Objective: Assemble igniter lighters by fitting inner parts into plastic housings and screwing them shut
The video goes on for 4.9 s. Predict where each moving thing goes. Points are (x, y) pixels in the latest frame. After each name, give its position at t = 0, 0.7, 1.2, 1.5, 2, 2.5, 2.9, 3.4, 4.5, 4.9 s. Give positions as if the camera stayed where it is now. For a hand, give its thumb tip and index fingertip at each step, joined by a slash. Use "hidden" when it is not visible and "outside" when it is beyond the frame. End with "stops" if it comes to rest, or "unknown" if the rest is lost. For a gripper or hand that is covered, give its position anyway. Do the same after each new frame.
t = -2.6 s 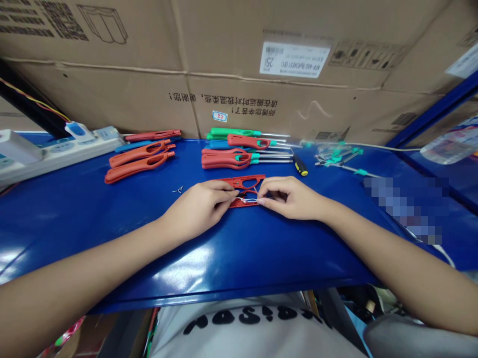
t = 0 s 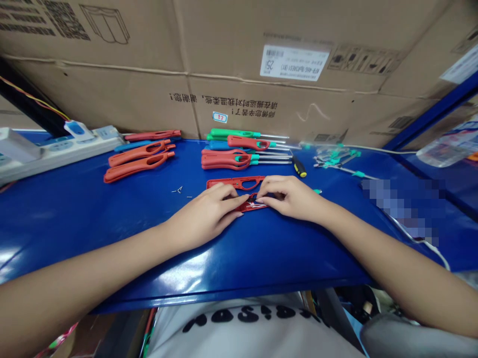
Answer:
left hand: (242, 213)/(251, 201) (236, 213)/(246, 204) (233, 214)/(250, 209) (230, 214)/(251, 209) (230, 216)/(249, 208) (228, 215)/(250, 208) (229, 217)/(249, 208) (228, 216)/(249, 207) (233, 216)/(246, 214) (239, 215)/(242, 216)
right hand: (258, 199)/(257, 204) (259, 210)/(261, 208) (268, 211)/(274, 210) (262, 207)/(266, 206) (260, 206)/(262, 207) (263, 212)/(263, 209) (265, 213)/(258, 214) (320, 154)/(311, 145) (320, 157)/(320, 158) (314, 146)/(315, 149)

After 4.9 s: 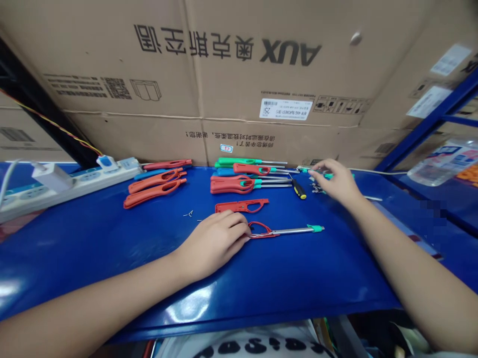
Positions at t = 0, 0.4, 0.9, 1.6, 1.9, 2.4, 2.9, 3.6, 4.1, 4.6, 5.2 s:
green plastic trigger: (328, 176) (278, 206) (280, 211) (277, 211) (277, 209) (270, 212) (257, 226) stops
left hand: (248, 237)/(250, 237) (248, 236)/(250, 237) (248, 235)/(251, 235) (248, 234)/(250, 237) (251, 234)/(255, 234) (248, 234)/(253, 229) (247, 232)/(248, 233) (247, 236)/(246, 236) (249, 238)/(249, 228) (248, 239)/(249, 228) (250, 239)/(258, 224)
right hand: (311, 172)/(312, 173) (278, 199)/(280, 201) (282, 203)/(274, 202) (275, 205)/(271, 207) (278, 213)/(272, 206) (275, 217)/(280, 217) (267, 227)/(266, 229) (266, 228)/(264, 231) (264, 230)/(265, 233) (263, 231)/(264, 236) (265, 233)/(260, 229)

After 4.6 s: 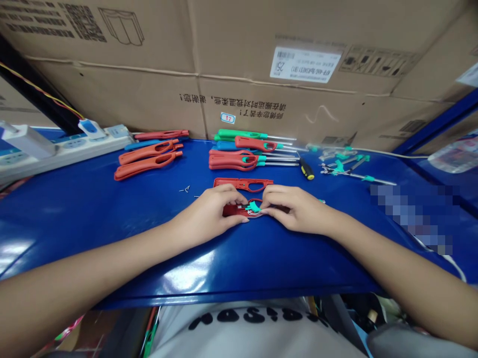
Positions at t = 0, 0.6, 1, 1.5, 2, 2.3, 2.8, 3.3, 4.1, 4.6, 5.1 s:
red lighter housing half with metal nozzle: (252, 211) (254, 210) (262, 207) (260, 207) (260, 206) (261, 208) (263, 208) (252, 211) stops
small silver valve part: hidden hidden hidden hidden hidden hidden hidden (259, 193) (245, 196) (250, 200) (251, 201)
left hand: (247, 218)/(249, 207) (249, 218)/(259, 204) (245, 219)/(257, 207) (241, 221)/(247, 211) (238, 216)/(245, 211) (240, 215)/(247, 210) (238, 214)/(251, 207) (258, 204)/(267, 187) (248, 192)/(237, 210) (250, 199)/(247, 209) (249, 200)/(246, 212)
right hand: (263, 211)/(264, 216) (266, 213)/(260, 208) (320, 158)/(312, 155) (350, 156)/(343, 153) (333, 162)/(323, 159) (331, 164)/(324, 162) (325, 157)/(326, 156) (257, 207)/(259, 211) (260, 214)/(262, 215) (261, 202)/(258, 203) (262, 201)/(255, 204)

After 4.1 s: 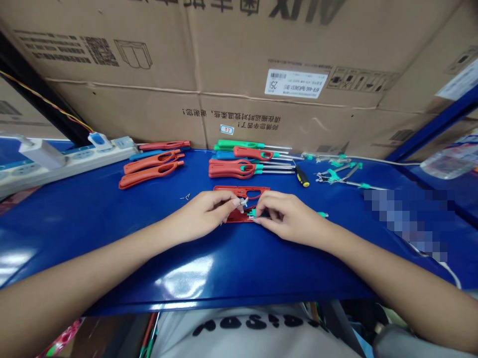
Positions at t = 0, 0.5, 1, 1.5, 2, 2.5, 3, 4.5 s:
small silver valve part: (243, 204) (247, 208) (248, 209) (249, 210) (249, 212) (249, 213) (250, 215) (252, 211)
left hand: (245, 200)/(235, 217) (247, 206)/(245, 215) (247, 207)/(244, 219) (248, 209)/(245, 222) (247, 210)/(247, 222) (248, 211)/(250, 220) (250, 214)/(250, 223) (251, 211)/(248, 225)
right hand: (257, 221)/(259, 221) (257, 209)/(256, 210) (258, 208)/(253, 211) (257, 212)/(254, 214) (257, 213)/(253, 216) (257, 213)/(256, 218) (257, 215)/(258, 222) (256, 210)/(258, 213)

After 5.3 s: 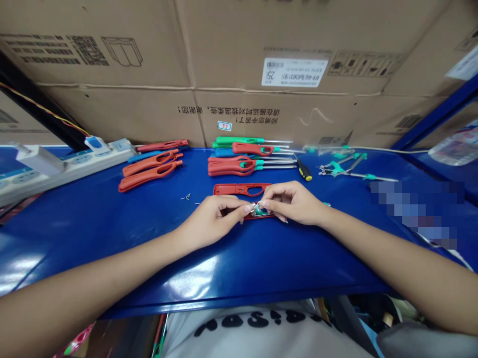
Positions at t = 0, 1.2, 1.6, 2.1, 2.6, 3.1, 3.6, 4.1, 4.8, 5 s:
small silver valve part: (255, 207) (254, 205) (245, 214) (246, 214) (245, 216) (244, 216) (247, 218) (246, 217) (247, 216) hidden
left hand: (253, 209)/(255, 220) (253, 208)/(255, 212) (244, 214)/(246, 216) (241, 218)/(246, 216) (239, 217)/(243, 217) (239, 217)/(244, 215) (244, 221)/(256, 217) (244, 221)/(252, 219) (245, 223)/(251, 218) (246, 227)/(260, 218)
right hand: (259, 208)/(264, 210) (257, 206)/(260, 209) (260, 197)/(256, 200) (260, 198)/(256, 200) (261, 216)/(248, 215) (265, 214)/(255, 211) (266, 218)/(266, 215) (268, 216)/(267, 215) (267, 213)/(266, 215) (268, 212)/(267, 214)

